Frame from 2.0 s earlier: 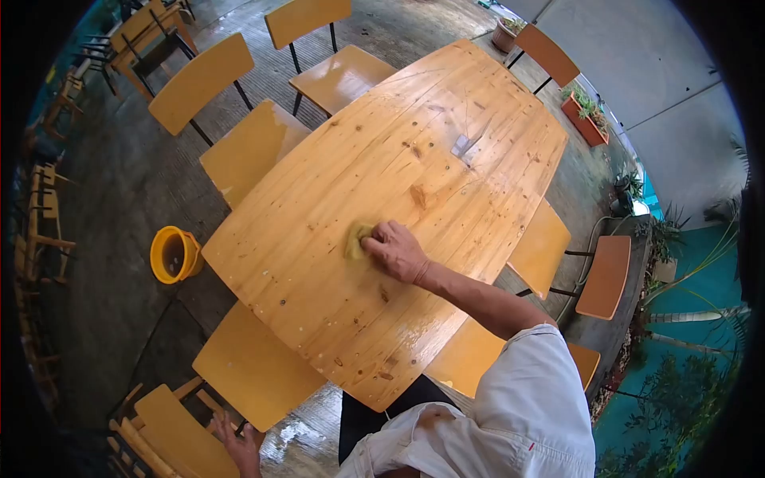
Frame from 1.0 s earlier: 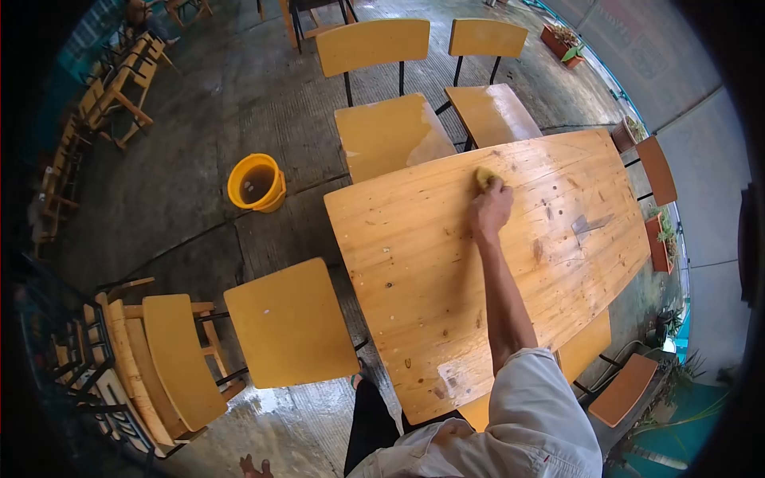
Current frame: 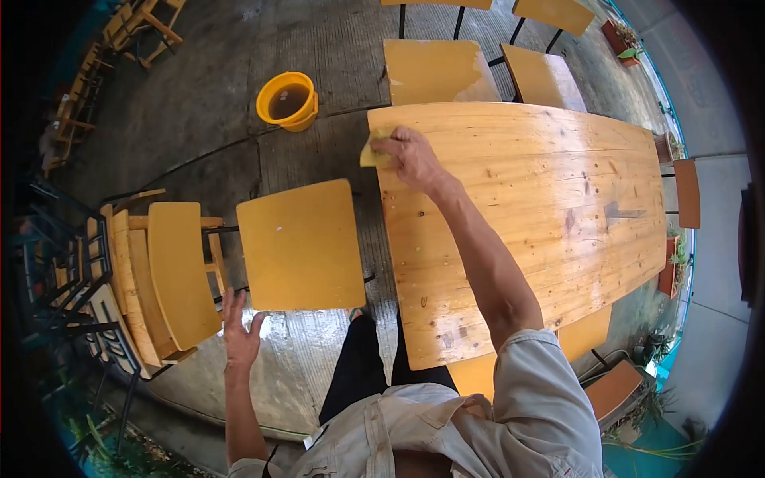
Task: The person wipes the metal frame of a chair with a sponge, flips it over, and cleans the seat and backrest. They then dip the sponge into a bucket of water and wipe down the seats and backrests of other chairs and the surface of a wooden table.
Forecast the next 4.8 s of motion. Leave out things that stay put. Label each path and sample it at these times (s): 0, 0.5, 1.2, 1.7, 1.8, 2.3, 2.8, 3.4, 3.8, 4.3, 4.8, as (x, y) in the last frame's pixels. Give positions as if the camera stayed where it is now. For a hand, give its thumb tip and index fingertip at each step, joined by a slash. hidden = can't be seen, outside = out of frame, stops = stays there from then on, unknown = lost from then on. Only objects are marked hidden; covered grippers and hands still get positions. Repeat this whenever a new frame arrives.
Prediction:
yellow sponge: (375, 149) (471, 368) (466, 268) (507, 219) (559, 190) (476, 223) (420, 309) (553, 295) (331, 212) (387, 285) (326, 235)
left hand: (259, 317)/(242, 294) (267, 353)/(256, 335) (278, 346)/(263, 326) (277, 360)/(261, 340) (265, 364)/(249, 346) (278, 310)/(268, 285) (303, 285)/(296, 257) (290, 329)/(276, 308) (287, 370)/(271, 358) (293, 385)/(280, 375) (292, 353)/(277, 342)
right hand: (394, 160)/(375, 145) (473, 370)/(467, 356) (492, 274)/(500, 245) (511, 235)/(521, 207) (557, 198)/(568, 184) (485, 239)/(481, 216) (422, 338)/(414, 317) (546, 310)/(561, 291) (353, 216)/(329, 208) (392, 309)/(396, 301) (341, 233)/(321, 224)

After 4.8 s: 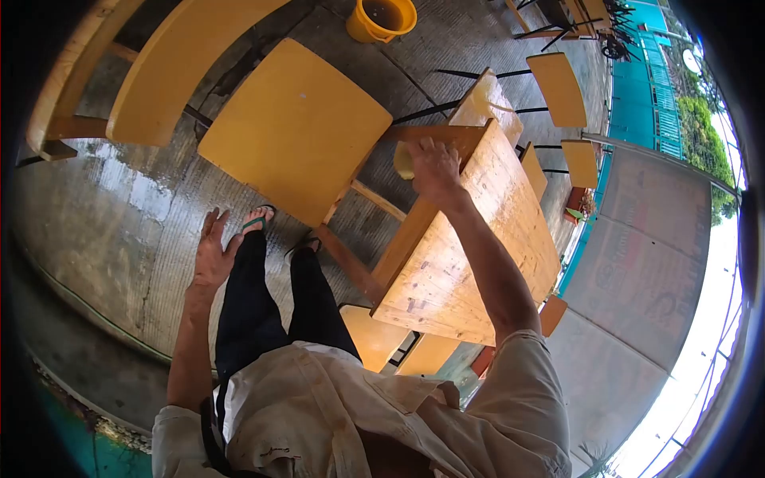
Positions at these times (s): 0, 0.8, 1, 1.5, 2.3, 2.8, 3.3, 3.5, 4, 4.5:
yellow sponge: (405, 159) (402, 244) (400, 271) (397, 326) (427, 329) (397, 320) (474, 337) (476, 335) (424, 321) (370, 310)
left hand: (236, 238)/(224, 212) (188, 289)/(175, 274) (177, 258)/(166, 238) (250, 240)/(250, 209) (386, 306)/(400, 279) (462, 312)/(473, 306) (467, 305)/(474, 296) stops
right hand: (421, 170)/(412, 148) (383, 250)/(387, 236) (343, 321)/(344, 314) (381, 338)/(403, 332) (429, 334)/(425, 331) (395, 320)/(394, 320) (473, 336)/(475, 338) (476, 333)/(471, 333) (420, 320)/(419, 323) (366, 310)/(366, 313)

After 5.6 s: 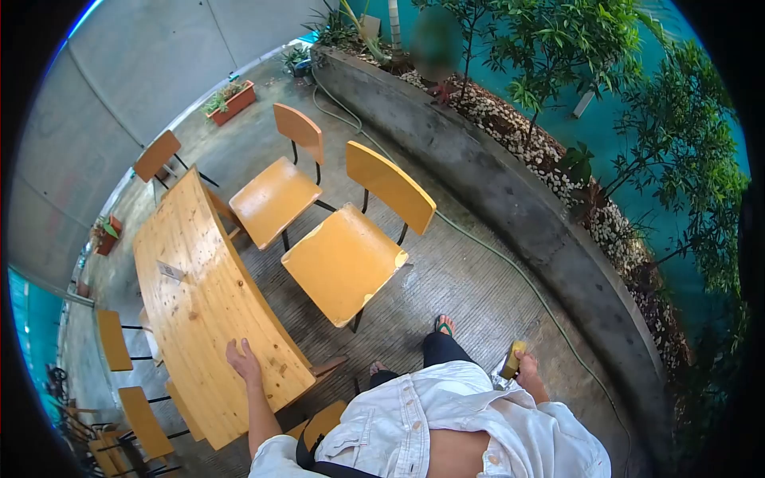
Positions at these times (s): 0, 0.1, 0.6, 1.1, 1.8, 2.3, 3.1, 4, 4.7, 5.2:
yellow sponge: (514, 358) (516, 377) hidden hidden (457, 131) (370, 92) hidden (203, 149) (247, 218) (219, 222)
left hand: (244, 341)/(233, 341) (258, 354)/(246, 355) (390, 253)/(370, 252) (411, 183)/(393, 192) (393, 167)/(386, 184) (318, 112)/(310, 124) (278, 119)/(277, 132) (281, 122)/(293, 121) (293, 123)/(309, 115) (297, 120)/(312, 118)
right hand: (516, 351)/(517, 349) (515, 370)/(516, 372) (536, 333)/(540, 332) (534, 216)/(536, 217) (457, 132)/(458, 131) (369, 85)/(370, 89) (300, 74)/(302, 78) (207, 142)/(202, 147) (250, 220)/(249, 223) (222, 212)/(222, 214)

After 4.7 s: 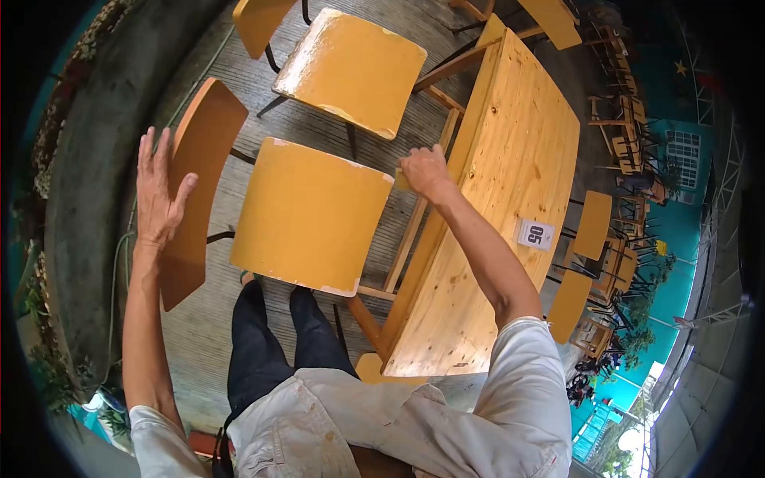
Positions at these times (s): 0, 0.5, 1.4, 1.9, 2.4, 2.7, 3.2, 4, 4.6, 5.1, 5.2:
yellow sponge: (404, 179) (427, 238) (419, 310) (523, 182) (517, 210) (505, 260) (460, 254) (458, 346) (393, 358) (455, 349) (454, 348)
left hand: (192, 171)/(167, 128) (183, 166)/(169, 129) (179, 160)/(167, 130) (180, 161)/(168, 130) (182, 161)/(165, 133) (187, 161)/(171, 130) (189, 162)/(179, 133) (170, 140)/(191, 146) (191, 175)/(186, 131) (187, 209)/(173, 164) (215, 230)/(200, 185)
right hand: (408, 166)/(408, 170) (405, 253)/(407, 255) (419, 323)/(423, 310) (517, 197)/(523, 188) (504, 217)/(515, 212) (489, 270)/(501, 262) (458, 273)/(465, 264) (444, 357)/(453, 349) (396, 373)/(404, 364) (434, 355)/(452, 355) (435, 350)/(451, 352)

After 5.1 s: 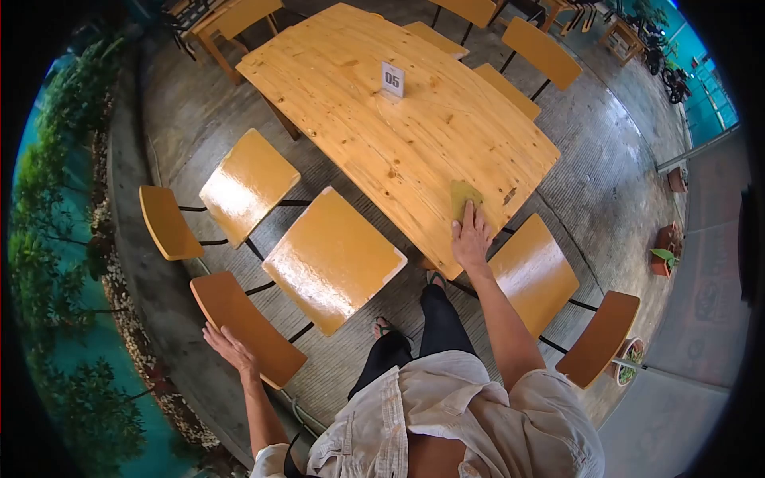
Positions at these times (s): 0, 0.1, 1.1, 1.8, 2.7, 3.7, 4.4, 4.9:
yellow sponge: (465, 200) (463, 200) (434, 106) (442, 38) (428, 69) (426, 80) (466, 168) (578, 142)
table number sign 05: (392, 80) (392, 80) (376, 68) (369, 91) (380, 77) stops
left hand: (226, 328)/(208, 323) (240, 321)/(221, 315) (396, 69)/(365, 51) (391, 92)/(356, 75) (399, 78)/(375, 67) (397, 81)/(375, 70) (400, 84)/(370, 72) (386, 139)/(357, 116)
right hand: (458, 223)/(471, 205) (453, 221)/(467, 205) (449, 117)/(433, 104) (445, 49)/(445, 37) (415, 78)/(414, 63) (418, 88)/(417, 80) (475, 177)/(468, 165) (579, 151)/(580, 143)

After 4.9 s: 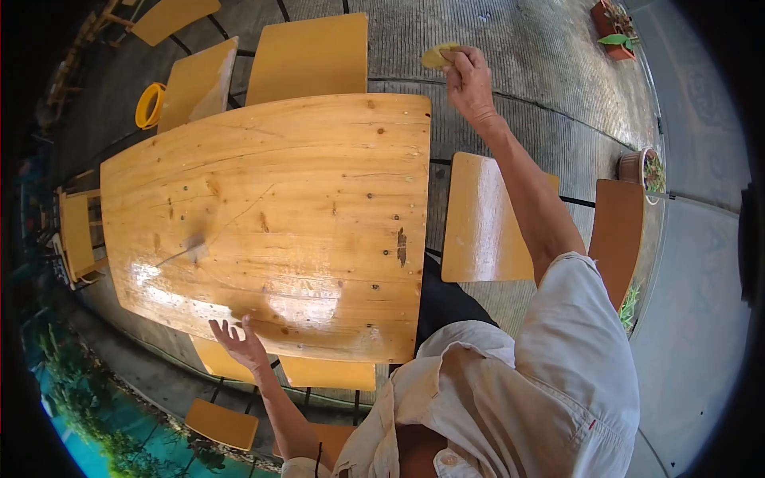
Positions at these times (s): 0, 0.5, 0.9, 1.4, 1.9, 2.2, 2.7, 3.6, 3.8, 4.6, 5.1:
yellow sponge: (439, 56) (404, 345) (470, 239) (430, 154) (385, 402) (277, 395) (321, 384) (415, 351) (413, 334) (418, 149) (412, 310)
left hand: (245, 316)/(211, 320) (316, 394)/(289, 391) (339, 413)/(317, 405) (325, 369)/(299, 356) (293, 439)/(272, 438) outside (320, 461)/(310, 464) (346, 321)/(326, 303) (371, 268)/(355, 247) stops
right hand: (451, 68)/(443, 56) (415, 355)/(406, 355) (477, 237)/(477, 222) (429, 165)/(438, 150) (381, 404)/(382, 394) (286, 395)/(278, 394) (366, 356)/(359, 348) (414, 350)/(414, 340) (415, 330)/(416, 325) (418, 150)/(423, 145) (412, 322)/(410, 315)

